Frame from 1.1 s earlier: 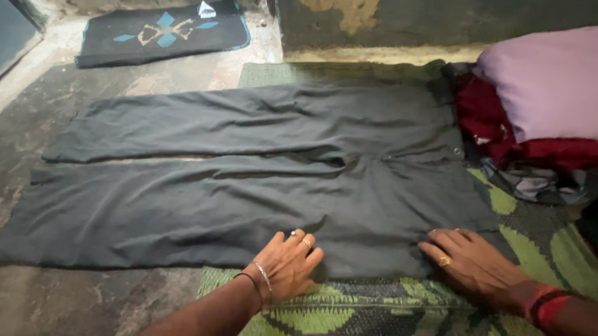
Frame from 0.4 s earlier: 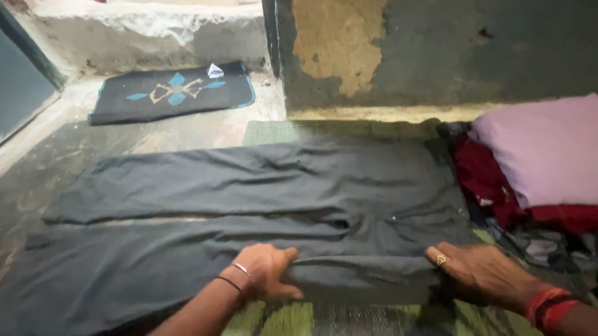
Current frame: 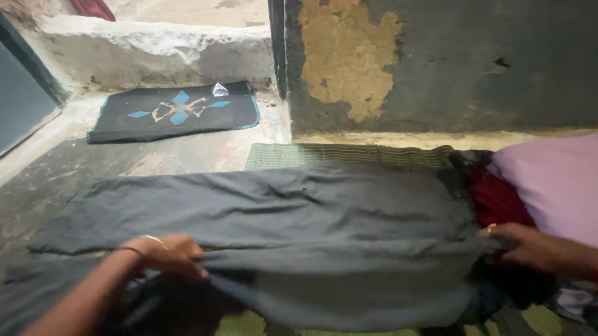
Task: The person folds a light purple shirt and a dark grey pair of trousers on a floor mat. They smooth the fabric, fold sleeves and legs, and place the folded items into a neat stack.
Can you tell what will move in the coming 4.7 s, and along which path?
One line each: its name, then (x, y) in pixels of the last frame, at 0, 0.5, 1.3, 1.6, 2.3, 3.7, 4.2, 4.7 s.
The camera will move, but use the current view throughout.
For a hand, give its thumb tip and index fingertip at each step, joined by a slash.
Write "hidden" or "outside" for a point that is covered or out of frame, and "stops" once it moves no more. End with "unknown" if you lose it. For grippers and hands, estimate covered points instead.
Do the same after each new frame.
dark grey trousers: (290, 241) (279, 218) (284, 248) (284, 248) (284, 248) (212, 220) (230, 222) (290, 252)
left hand: (203, 277)/(186, 271) (285, 223)/(273, 186) (317, 316)/(320, 268) (386, 291)/(388, 250) (371, 280)/(366, 220) (14, 249)/(9, 249) (73, 224)/(32, 228) (14, 296)/outside
right hand: (500, 258)/(479, 239) (407, 208)/(411, 174) (472, 316)/(457, 276) (406, 255)/(404, 218) (419, 226)/(450, 206) (168, 220)/(168, 214) (181, 219)/(191, 192) (180, 273)/(177, 240)

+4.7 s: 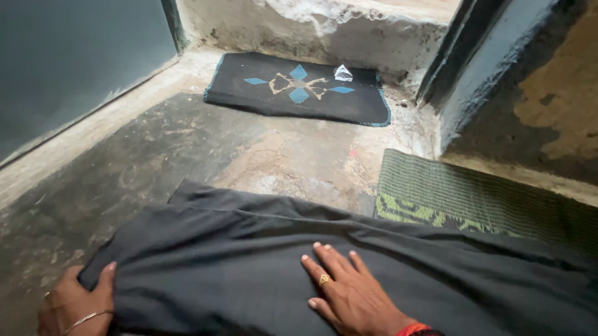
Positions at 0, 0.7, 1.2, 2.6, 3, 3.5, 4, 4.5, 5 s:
dark grey trousers: (402, 289) (408, 278) (390, 271) (405, 289) (396, 277) (396, 277) (396, 277) (364, 250) (330, 244)
left hand: (114, 264)/(86, 273) (199, 215)/(199, 202) (209, 185)/(192, 168) outside/(473, 248) outside/(472, 249) (429, 283)/(433, 247) (290, 215)/(285, 180) (158, 214)/(143, 201) (126, 215)/(131, 220)
right hand: (310, 302)/(307, 254) (367, 226)/(369, 215) (387, 203)/(391, 203) outside outside (478, 283)/(478, 246) (414, 257)/(419, 220) (267, 241)/(279, 200) (240, 241)/(255, 199)

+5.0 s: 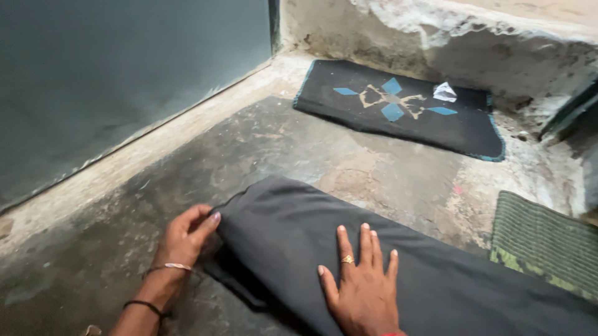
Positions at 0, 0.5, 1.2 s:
dark grey trousers: (430, 299) (427, 294) (455, 309)
left hand: (217, 217)/(219, 221) (269, 204)/(273, 185) (305, 221)/(287, 202)
right hand: (322, 268)/(343, 224) (322, 270)/(344, 225) (349, 246)/(359, 231)

